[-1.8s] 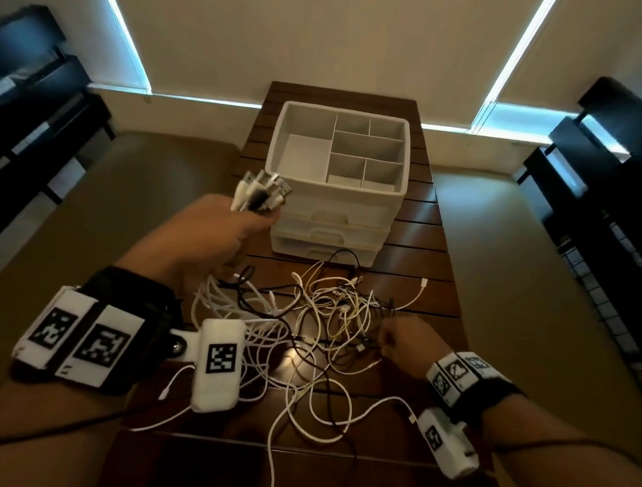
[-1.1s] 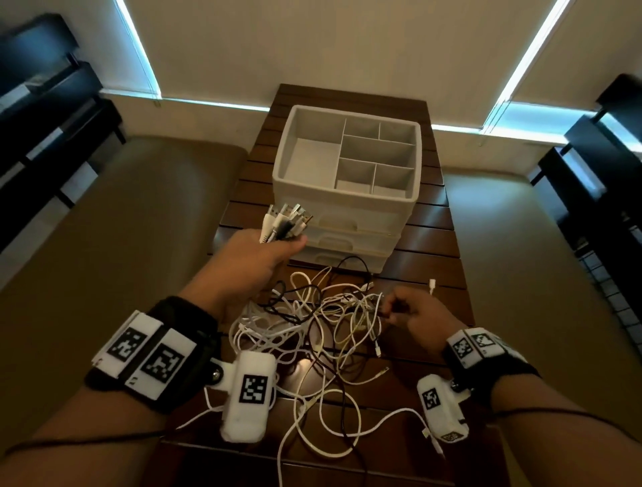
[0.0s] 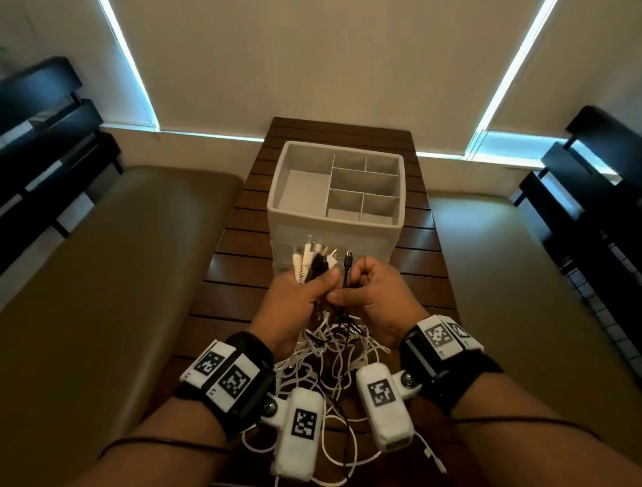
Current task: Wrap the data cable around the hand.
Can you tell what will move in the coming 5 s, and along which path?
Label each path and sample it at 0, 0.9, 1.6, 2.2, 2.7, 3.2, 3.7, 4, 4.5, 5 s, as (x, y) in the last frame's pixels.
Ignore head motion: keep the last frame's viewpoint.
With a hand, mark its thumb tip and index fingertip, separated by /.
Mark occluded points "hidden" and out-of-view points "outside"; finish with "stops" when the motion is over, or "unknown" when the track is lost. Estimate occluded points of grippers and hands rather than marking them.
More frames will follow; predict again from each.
bundle of data cables: (313, 346) (268, 329) (294, 346) (216, 326) (293, 350) (245, 334) (286, 339) (243, 325) (287, 347) (265, 343)
black data cable: (345, 291) (313, 306) (331, 296) (322, 261) (347, 301) (319, 258) (348, 265) (332, 234) (346, 280) (334, 263)
left hand: (336, 274)/(339, 278) (269, 190)/(280, 226) (353, 254)/(327, 258) (228, 239)/(223, 218) (342, 266)/(327, 276) (255, 234)/(260, 223) (328, 245)/(320, 253) (265, 232)/(261, 244) (334, 262)/(322, 274) (308, 245)/(303, 252)
right hand: (332, 300)/(351, 280) (336, 313)/(334, 321) (330, 276)/(331, 279) (364, 261)/(365, 272) (338, 270)/(337, 268) (355, 269)/(356, 274) (347, 268)/(349, 270) (369, 251)/(363, 253) (343, 285)/(347, 287) (353, 263)/(358, 262)

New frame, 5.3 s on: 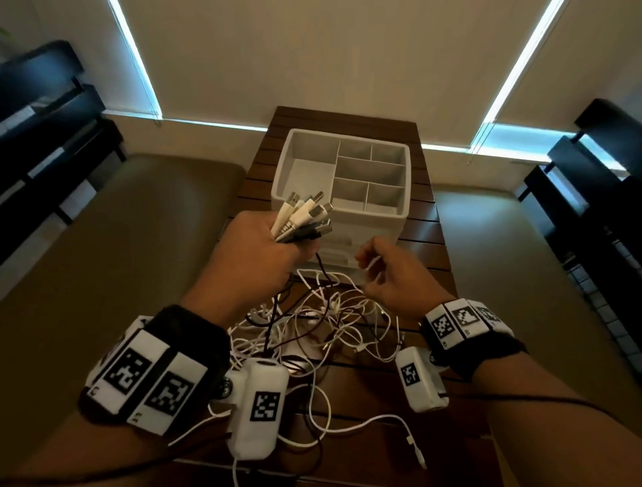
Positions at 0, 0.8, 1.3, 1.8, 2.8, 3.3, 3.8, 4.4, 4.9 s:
bundle of data cables: (281, 323) (263, 321) (241, 309) (250, 321) (265, 317) (285, 321) (301, 331) (292, 335) (290, 330)
black data cable: (323, 273) (341, 255) (307, 315) (294, 319) hidden hidden hidden hidden hidden
thin white data cable: hidden hidden (342, 319) (342, 319) (334, 310) (350, 289) (336, 281) (326, 315) (339, 310)
left hand: (317, 236)/(313, 245) (320, 244)/(308, 252) (285, 231)/(270, 242) (290, 261)/(284, 274) (299, 255)/(286, 270) (314, 251)/(301, 263) (331, 252)/(327, 264) (313, 246)/(316, 247) (316, 260)/(314, 264)
right hand: (359, 284)/(357, 263) (361, 265)/(363, 261) (371, 315)/(366, 311) (370, 306)/(363, 310) (350, 291)/(355, 291) (376, 275)/(365, 283) (339, 289)/(340, 277) (329, 302)/(336, 306) (332, 272)/(324, 270)

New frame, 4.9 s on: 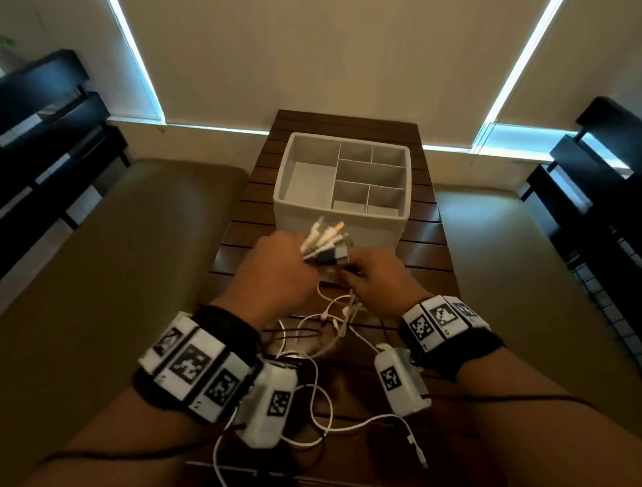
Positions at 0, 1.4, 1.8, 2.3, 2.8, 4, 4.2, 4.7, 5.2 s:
bundle of data cables: (293, 331) (275, 329) (303, 329) (238, 286) (298, 326) (271, 335) (284, 346) (280, 331) (284, 331)
thin white data cable: (341, 311) (338, 284) (345, 316) (333, 244) (341, 301) (320, 338) hidden hidden hidden
white USB cable: hidden hidden hidden hidden hidden (339, 288) (339, 288) (325, 269) (310, 274)
left hand: (318, 262)/(316, 266) (331, 242)/(321, 228) (328, 275)/(328, 275) (271, 193)/(260, 198) (343, 249)/(337, 252) (286, 285)/(278, 293) (306, 296)/(292, 302) (290, 263)/(273, 278) (314, 263)/(312, 264)
right hand: (334, 273)/(326, 272) (351, 273)/(357, 274) (343, 279)/(339, 267) (355, 268)/(354, 276) (343, 235)/(342, 233) (374, 335)/(372, 332) (376, 314)/(378, 318) (361, 272)/(366, 276) (326, 262)/(335, 260)

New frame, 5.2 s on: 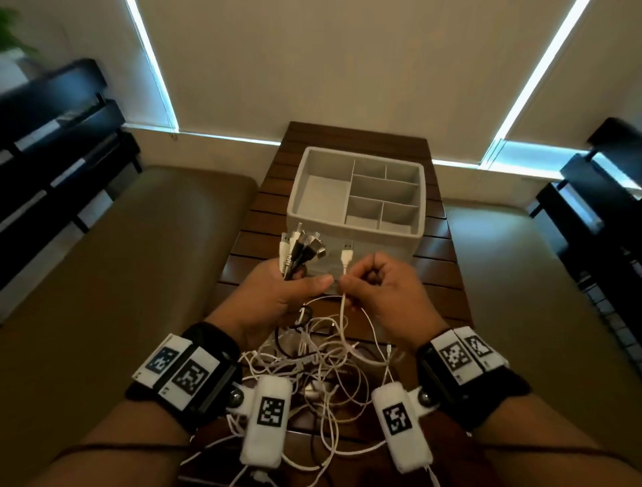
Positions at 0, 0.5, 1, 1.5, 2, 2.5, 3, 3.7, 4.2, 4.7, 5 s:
bundle of data cables: (299, 351) (309, 359) (295, 363) (240, 337) (295, 360) (269, 356) (277, 359) (309, 353) (322, 355) (301, 342) (278, 336)
white USB cable: (343, 306) (336, 312) (312, 346) (333, 333) (338, 328) (339, 408) hidden hidden hidden hidden hidden
off-white USB cable: hidden hidden hidden hidden hidden (334, 345) (334, 345) (350, 325) (364, 329) (331, 323) (329, 323)
left hand: (330, 282)/(328, 283) (340, 282)/(341, 283) (301, 240)/(310, 270) (256, 221)/(239, 243) (336, 277)/(329, 279) (294, 264)/(276, 277) (296, 285)/(274, 296) (346, 306)/(339, 294) (350, 281)/(354, 288) (293, 244)/(299, 265) (301, 234)/(298, 249)
right hand: (342, 280)/(351, 279) (321, 301)/(344, 287) (301, 330)/(306, 326) (377, 320)/(384, 338) (328, 288)/(322, 296) (349, 423)/(344, 428) (359, 344)/(350, 340) (359, 292)/(357, 286) (352, 292)/(364, 274) (344, 344)/(343, 343) (356, 338)/(352, 337)

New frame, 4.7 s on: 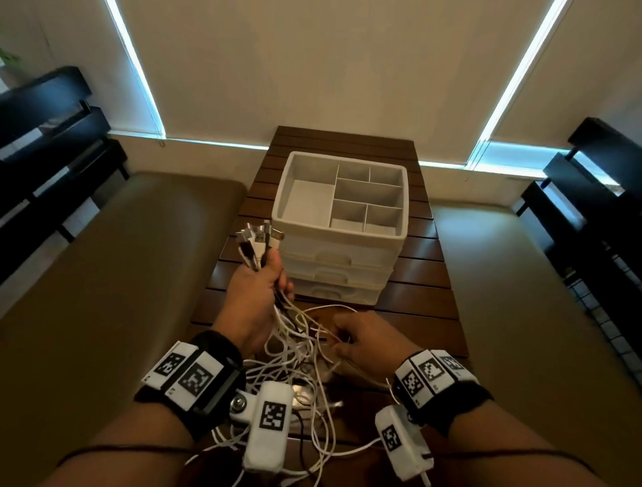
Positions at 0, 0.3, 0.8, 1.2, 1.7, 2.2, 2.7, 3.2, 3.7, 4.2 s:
bundle of data cables: (286, 346) (259, 341) (277, 363) (261, 354) (245, 349) (250, 345) (248, 344) (233, 334) (282, 364) (233, 322)
off-white USB cable: (316, 326) (313, 327) (322, 321) (322, 295) (326, 288) (304, 283) (304, 292) (299, 281) (327, 327) (314, 253)
left hand: (276, 249)/(282, 270) (282, 239)/(278, 253) (323, 287)/(318, 287) (304, 275)/(298, 285) (285, 251)/(276, 268) (293, 252)/(287, 263) (279, 245)/(275, 249) (247, 224)/(243, 231) (329, 283)/(319, 290) (274, 213)/(253, 224)
right hand: (330, 347)/(329, 346) (343, 341)/(339, 339) (320, 300)/(304, 292) (334, 316)/(331, 317) (349, 333)/(348, 311) (313, 289)/(317, 281) (326, 324)/(321, 298) (330, 317)/(333, 328) (323, 296)/(323, 296) (353, 298)/(354, 302)

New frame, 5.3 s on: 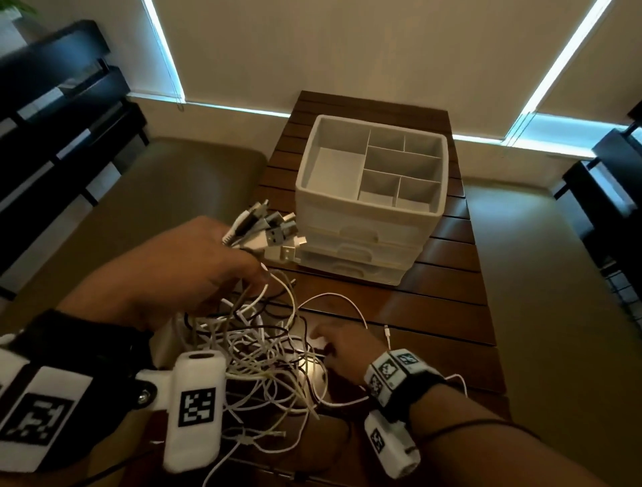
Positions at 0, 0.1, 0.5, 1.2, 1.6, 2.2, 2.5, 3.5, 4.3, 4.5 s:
bundle of data cables: (256, 346) (250, 343) (234, 343) (273, 345) (284, 335) (305, 325) (310, 332) (281, 333) (301, 346) (291, 343)
black USB cable: hidden hidden (329, 299) (367, 333) (368, 333) (372, 280) (370, 295) (359, 306) (314, 337) (303, 332)
short white charging cable: (341, 298) (341, 298) (365, 292) (368, 300) (368, 300) (368, 300) (368, 300) (368, 300) (410, 356) (415, 353)
left hand: (264, 284)/(246, 291) (266, 285)/(244, 292) (243, 275)/(223, 293) (303, 270)/(293, 283) (314, 271)/(299, 284) (342, 240)/(349, 255) (356, 256)/(356, 274) (315, 214)/(302, 233) (336, 246)/(317, 272) (318, 239)/(298, 264)
right hand: (326, 352)/(312, 336) (312, 358)/(296, 338) (359, 290)/(361, 300) (387, 367)/(369, 365) (393, 313)/(389, 304) (376, 259)/(376, 250) (369, 255)/(364, 249) (413, 331)/(407, 330) (431, 443)/(440, 426) (425, 386)/(435, 400)

